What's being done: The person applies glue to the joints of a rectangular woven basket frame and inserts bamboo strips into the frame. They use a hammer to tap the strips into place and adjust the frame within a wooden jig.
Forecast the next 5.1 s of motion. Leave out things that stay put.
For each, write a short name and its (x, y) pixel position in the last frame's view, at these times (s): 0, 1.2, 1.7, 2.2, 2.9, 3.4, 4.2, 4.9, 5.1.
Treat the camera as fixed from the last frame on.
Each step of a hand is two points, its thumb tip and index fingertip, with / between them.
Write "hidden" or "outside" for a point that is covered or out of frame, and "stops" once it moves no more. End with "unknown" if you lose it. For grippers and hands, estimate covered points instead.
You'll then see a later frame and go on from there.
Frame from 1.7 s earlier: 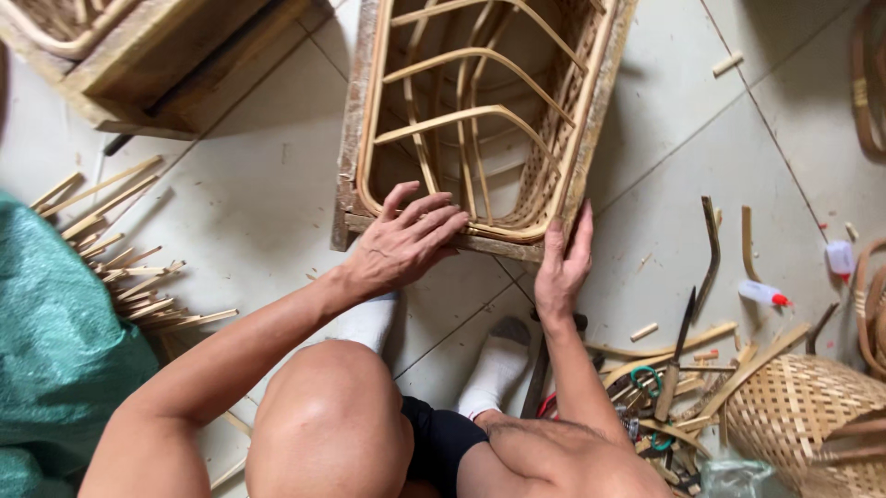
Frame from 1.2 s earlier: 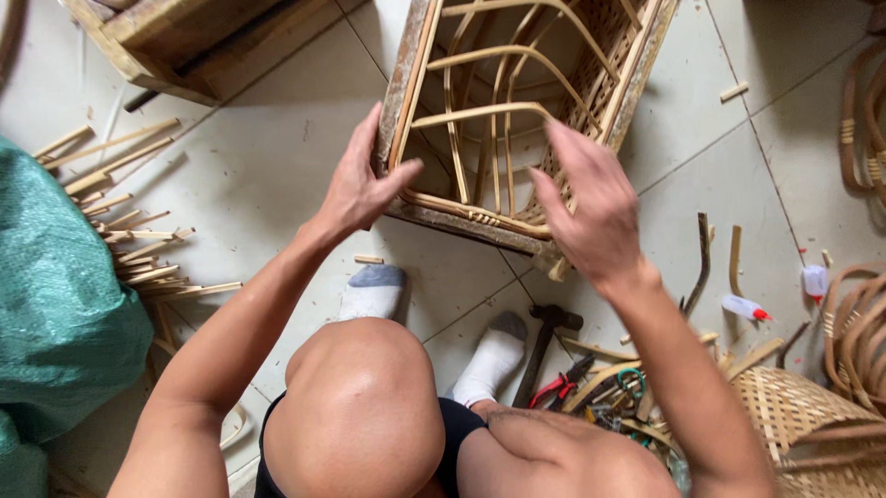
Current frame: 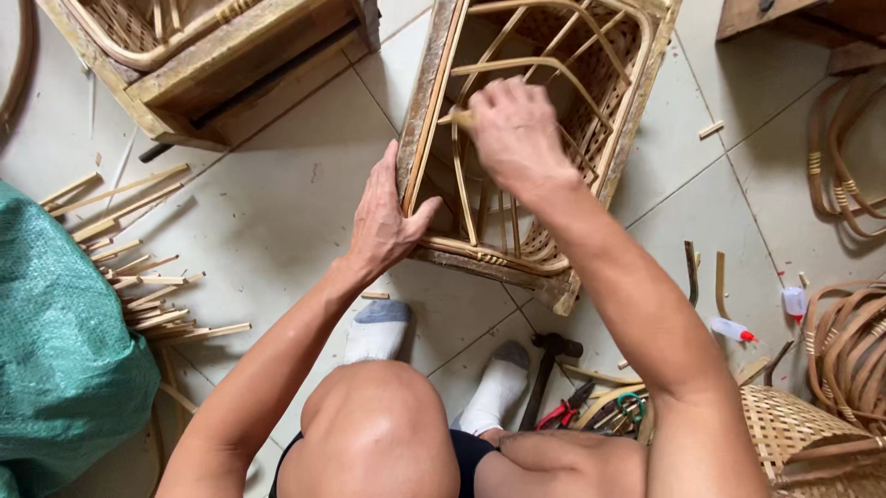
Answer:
wooden jig with woven basket: (533, 127) (503, 134) (488, 133) (426, 107) (516, 180) (516, 180) (516, 180) (554, 164) (559, 164)
bunch of short bent bamboo braces: (519, 94) (552, 48) (543, 51) (752, 262) hidden hidden hidden hidden hidden
bunch of three long bamboo strips: (482, 173) (482, 173) (482, 173) (482, 173) (482, 173) (482, 173) (482, 173) (552, 184) (564, 189)
left hand: (433, 198)/(389, 134) (418, 165)/(392, 137) (439, 165)/(418, 115) (404, 171)/(410, 138) (433, 381)/(425, 363) (604, 465)/(585, 447) (359, 376)/(339, 349) (452, 299)/(449, 255) (452, 299)/(446, 258)
right hand: (477, 117)/(485, 109) (514, 19)/(507, 6) (520, 20)/(516, 14) (761, 295)/(779, 299) (705, 402)/(718, 391) (632, 237)/(651, 207) (590, 142)/(581, 153) (627, 127)/(616, 135) (671, 111)/(659, 109)

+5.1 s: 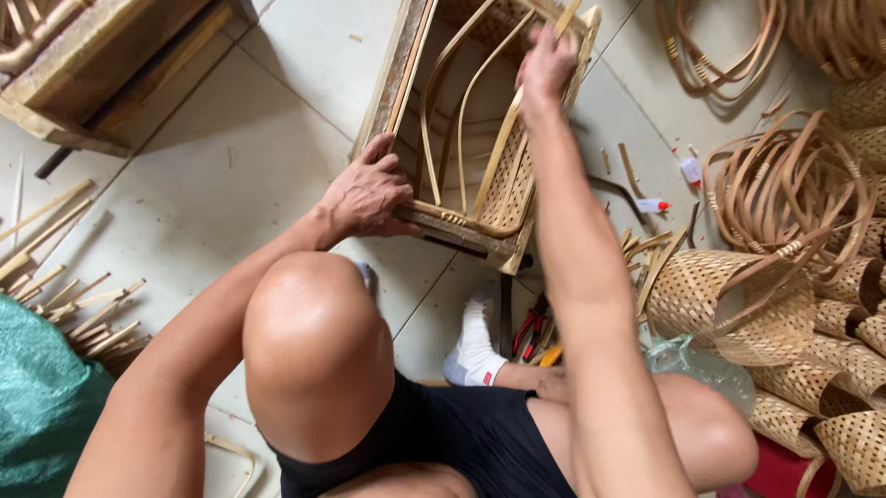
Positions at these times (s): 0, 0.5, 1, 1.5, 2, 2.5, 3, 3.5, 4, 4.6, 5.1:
wooden jig with woven basket: (478, 108) (483, 112) (485, 114) (488, 123) (496, 125) (492, 117) (483, 122) (478, 126) (474, 139) (476, 135) (483, 131)
bunch of three long bamboo strips: (482, 111) (474, 124) (513, 123) (455, 141) (457, 140) (480, 81) (473, 75) (646, 240) hidden hidden hidden
pair of long curved bamboo strips: hidden hidden (491, 116) (491, 116) (491, 116) (491, 116) (491, 116) (491, 116) (491, 116) (456, 131) (567, 94)
left hand: (413, 237)/(397, 204) (415, 111)/(396, 45) (417, 104)/(391, 34) (427, 83)/(406, 59) (432, 70)/(423, 59) (443, 87)/(423, 63) (457, 94)/(427, 66) (455, 100)/(424, 75) (441, 82)/(415, 41) (447, 65)/(412, 13) (487, 103)/(477, 44)
right hand: (552, 22)/(542, 24) (472, 127)/(467, 139) (513, 103)/(491, 118) (450, 128)/(446, 137) (447, 127)/(442, 137) (485, 44)/(470, 72) (503, 2)/(474, 16) (625, 223)/(618, 245) (510, 106)/(518, 103) (451, 82)/(463, 77) (549, 61)/(538, 67)

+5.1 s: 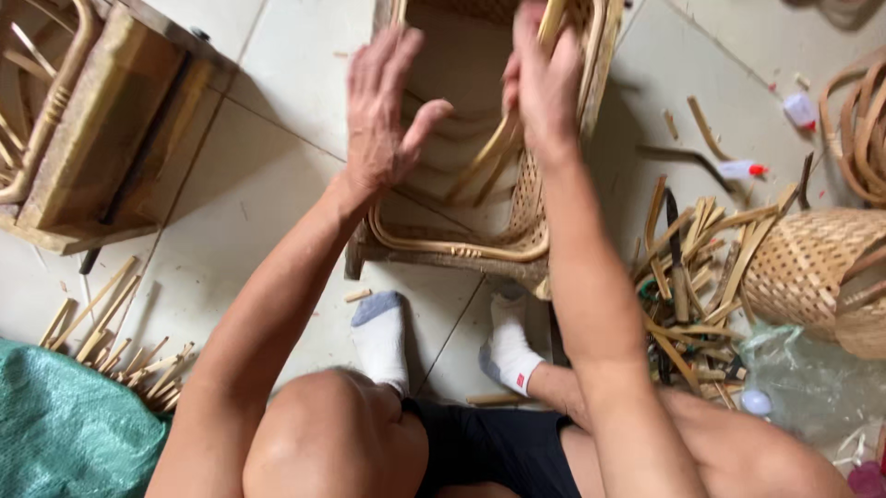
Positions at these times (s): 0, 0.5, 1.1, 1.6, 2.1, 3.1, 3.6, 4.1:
wooden jig with woven basket: (482, 122) (482, 122) (483, 124) (491, 113) (490, 126) (497, 126) (494, 125) (513, 143)
pair of long curved bamboo strips: (519, 104) (358, 69) (343, 70) (350, 48) (351, 41) (363, 60) (361, 103) (460, 223)
bunch of short flat bamboo strips: (450, 155) (455, 148) (446, 148) (452, 152) (447, 158) (432, 184) (435, 174) (528, 161)
left hand: (453, 111)/(419, 45) (383, 140)/(341, 141) (389, 150)/(347, 154) (396, 156)/(353, 162) (396, 161)/(355, 163) (391, 180)/(351, 178) (384, 192)/(348, 193) (429, 193)/(405, 178)
right hand: (528, 22)/(520, 32) (425, 112)/(426, 98) (422, 87)/(436, 85) (427, 129)/(439, 126) (420, 132)/(430, 128) (423, 185)/(426, 183) (431, 190)/(428, 181) (530, 121)/(493, 113)

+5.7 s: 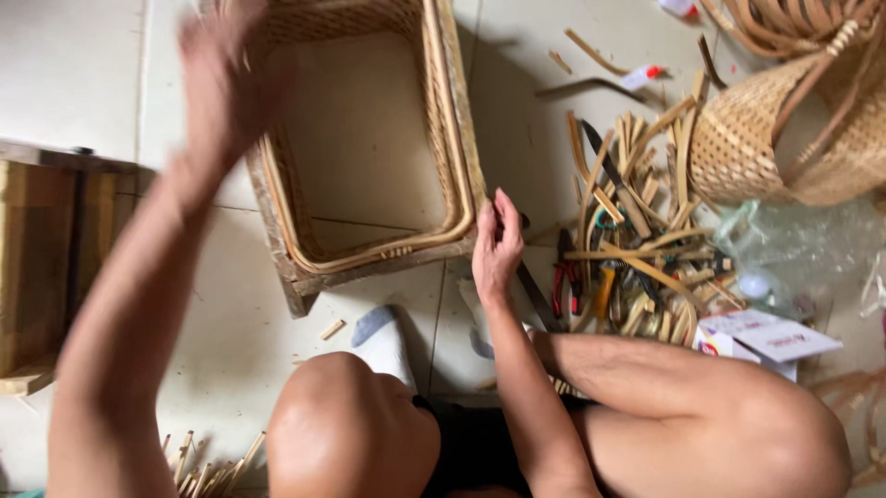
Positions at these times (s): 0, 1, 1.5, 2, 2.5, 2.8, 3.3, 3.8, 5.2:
wooden jig with woven basket: (353, 125) (365, 115) (362, 123) (362, 123) (362, 112) (365, 98) (349, 108) (344, 121) (341, 117)
long bent rattan rim strip: (284, 194) (290, 83) (347, 281) hidden hidden hidden hidden hidden hidden
right hand: (488, 207)/(502, 189) (300, 102)/(308, 122) (421, 140)/(405, 209) unknown

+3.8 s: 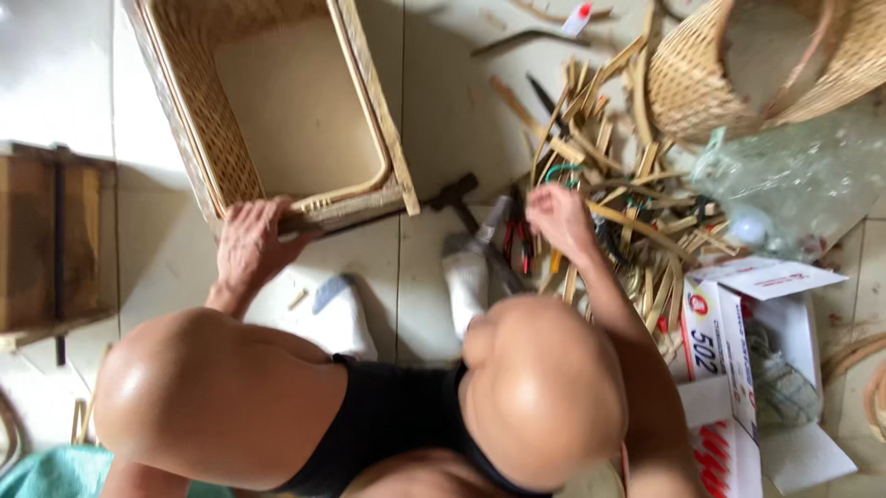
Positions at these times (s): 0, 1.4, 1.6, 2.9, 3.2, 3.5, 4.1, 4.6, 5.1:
wooden jig with woven basket: (274, 90) (279, 89) (284, 88) (275, 81) (284, 71) (297, 86) (279, 124) (285, 98) (290, 118)
dark metal socket wrench: (498, 219) (500, 213) (494, 205) (442, 201) (464, 200) (450, 210) (445, 227) outside outside
left hand: (313, 229)/(287, 196) (308, 229)/(283, 198) (301, 227)/(279, 178) (302, 212)/(269, 195) (307, 207)/(274, 190) (307, 209)/(274, 195) (289, 239)/(263, 219) outside outside
right hand: (530, 205)/(531, 196) (494, 194)/(490, 197) (482, 204)/(481, 185) (431, 212)/(439, 207) (434, 223)/(441, 220) (428, 215)/(438, 202) (450, 230)/(452, 222) outside outside

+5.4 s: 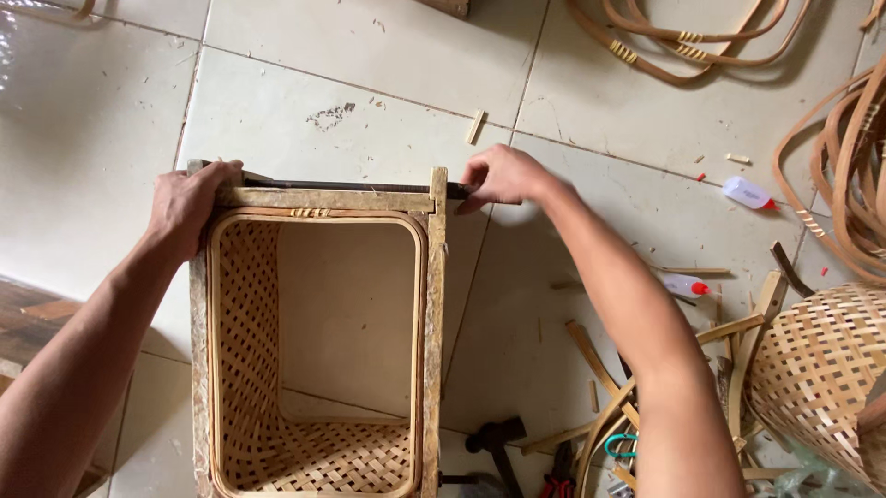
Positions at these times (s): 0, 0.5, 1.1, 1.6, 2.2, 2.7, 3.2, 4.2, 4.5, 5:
wooden jig with woven basket: (318, 353) (312, 355) (319, 336) (315, 337) (318, 338) (312, 341) (305, 336) (319, 334) stops
dark metal socket wrench: (468, 191) (465, 194) (466, 181) (461, 171) (463, 185) (461, 189) (462, 191) (501, 195) (520, 202) (485, 180)
left hand: (231, 176)/(234, 188) (224, 179)/(231, 180) (220, 153)/(229, 175) (217, 149)/(225, 175) (216, 154)/(217, 169) (218, 156)/(219, 166) (216, 154)/(217, 158) (234, 150)/(234, 163) (235, 150)/(238, 158) (231, 150)/(242, 140)
right hand: (461, 205)/(465, 196) (475, 182)/(474, 202) (449, 175)/(460, 186) (447, 173)/(455, 179) (459, 193)/(466, 205) (455, 183)/(466, 197) (478, 185)/(476, 180) (480, 172)/(462, 161) stops

